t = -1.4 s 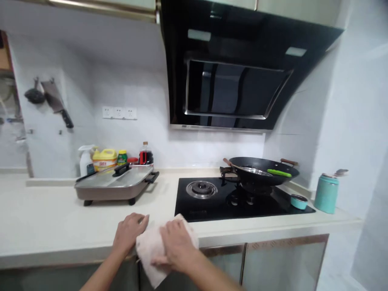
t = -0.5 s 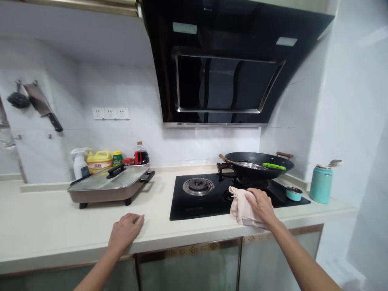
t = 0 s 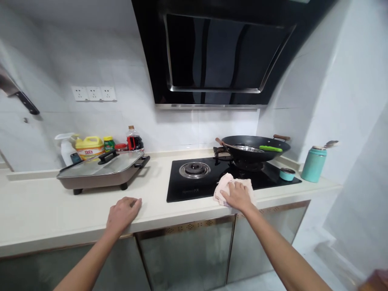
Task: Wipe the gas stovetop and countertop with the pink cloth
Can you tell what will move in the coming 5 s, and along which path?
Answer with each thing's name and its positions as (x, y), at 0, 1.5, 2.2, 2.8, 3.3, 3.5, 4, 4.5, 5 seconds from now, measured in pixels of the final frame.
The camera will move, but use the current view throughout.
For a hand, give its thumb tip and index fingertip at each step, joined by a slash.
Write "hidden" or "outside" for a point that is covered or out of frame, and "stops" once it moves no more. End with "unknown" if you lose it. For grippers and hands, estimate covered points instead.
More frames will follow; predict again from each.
pink cloth: (232, 192) (250, 177) (190, 207) (245, 197) (226, 203) (187, 211) (170, 222) (177, 196) (210, 189)
left hand: (140, 200)/(138, 203) (138, 200)/(137, 203) (138, 199)/(137, 202) (137, 201)/(138, 205) (140, 200)/(140, 204) (138, 201)/(139, 203) (182, 229)/(180, 207) (174, 187)/(173, 189) (226, 194)/(221, 184)
right hand: (224, 190)/(231, 184) (250, 177)/(253, 177) (186, 210)/(189, 203) (247, 196)/(245, 193) (220, 203)/(223, 198) (177, 217)/(183, 205) (193, 207)/(186, 203) (239, 185)/(239, 186) (240, 187)/(239, 186)

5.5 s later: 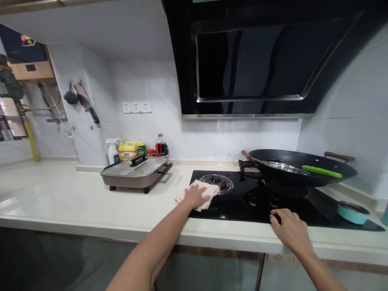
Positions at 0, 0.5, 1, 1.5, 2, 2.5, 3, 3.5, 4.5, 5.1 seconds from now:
pink cloth: (200, 195) (189, 205) (220, 223) (236, 223) (252, 224) (194, 223) (130, 226) (214, 242) (134, 226) (161, 241)
left hand: (210, 197)/(206, 188) (195, 199)/(193, 195) (238, 235)/(231, 211) unknown
right hand: (273, 216)/(271, 214) (272, 215)/(270, 214) (273, 215)/(270, 214) (274, 209)/(272, 213) (284, 206)/(276, 210) (276, 212)/(276, 217) (275, 216)/(274, 218) (276, 220)/(276, 220) stops

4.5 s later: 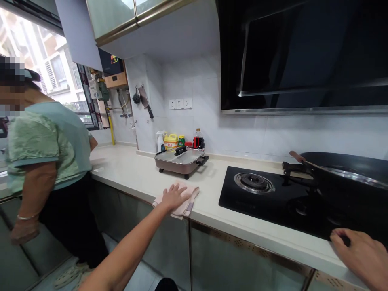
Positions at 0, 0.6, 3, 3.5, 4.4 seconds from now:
pink cloth: (179, 200) (201, 217) (225, 165) (226, 173) (217, 219)
left hand: (188, 195)/(187, 188) (205, 215)/(207, 205) (232, 164)/(231, 163) (233, 174)/(233, 170) (221, 222)/(224, 220)

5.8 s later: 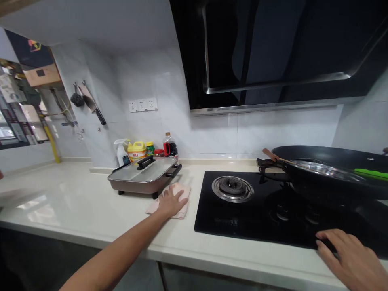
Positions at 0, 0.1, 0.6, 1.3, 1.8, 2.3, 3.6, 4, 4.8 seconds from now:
pink cloth: (172, 201) (175, 197) (194, 174) (191, 198) (173, 256) (194, 211) (239, 175) (256, 186) (226, 208)
left hand: (186, 199)/(183, 192) (189, 194)/(185, 188) (204, 169)/(204, 169) (199, 194)/(199, 193) (184, 234)/(187, 236) (210, 209)/(207, 200) (259, 178)/(253, 172) (275, 193)/(269, 184) (243, 218)/(241, 206)

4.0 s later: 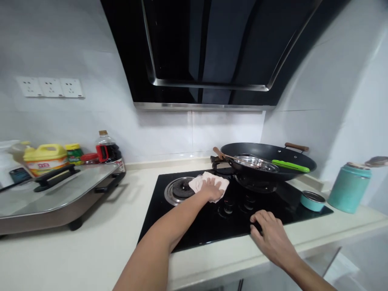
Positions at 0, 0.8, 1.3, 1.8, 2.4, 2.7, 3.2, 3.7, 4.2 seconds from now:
pink cloth: (209, 186) (177, 220) (148, 212) (153, 200) (184, 258) (225, 274) (220, 271) outside outside
left hand: (225, 190)/(220, 182) (194, 228)/(194, 212) (147, 203)/(150, 198) (170, 197)/(167, 188) (210, 267)/(210, 243) outside/(250, 270) outside/(241, 260) outside/(139, 273) outside/(26, 289)

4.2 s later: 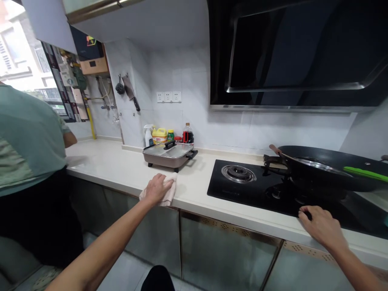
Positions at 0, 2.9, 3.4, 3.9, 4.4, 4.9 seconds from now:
pink cloth: (160, 192) (172, 200) (157, 195) (207, 207) (227, 212) (220, 208)
left hand: (171, 181)/(168, 182) (179, 201)/(176, 190) (163, 201)/(163, 186) (215, 220)/(215, 199) (234, 218)/(238, 206) (189, 180)/(189, 181)

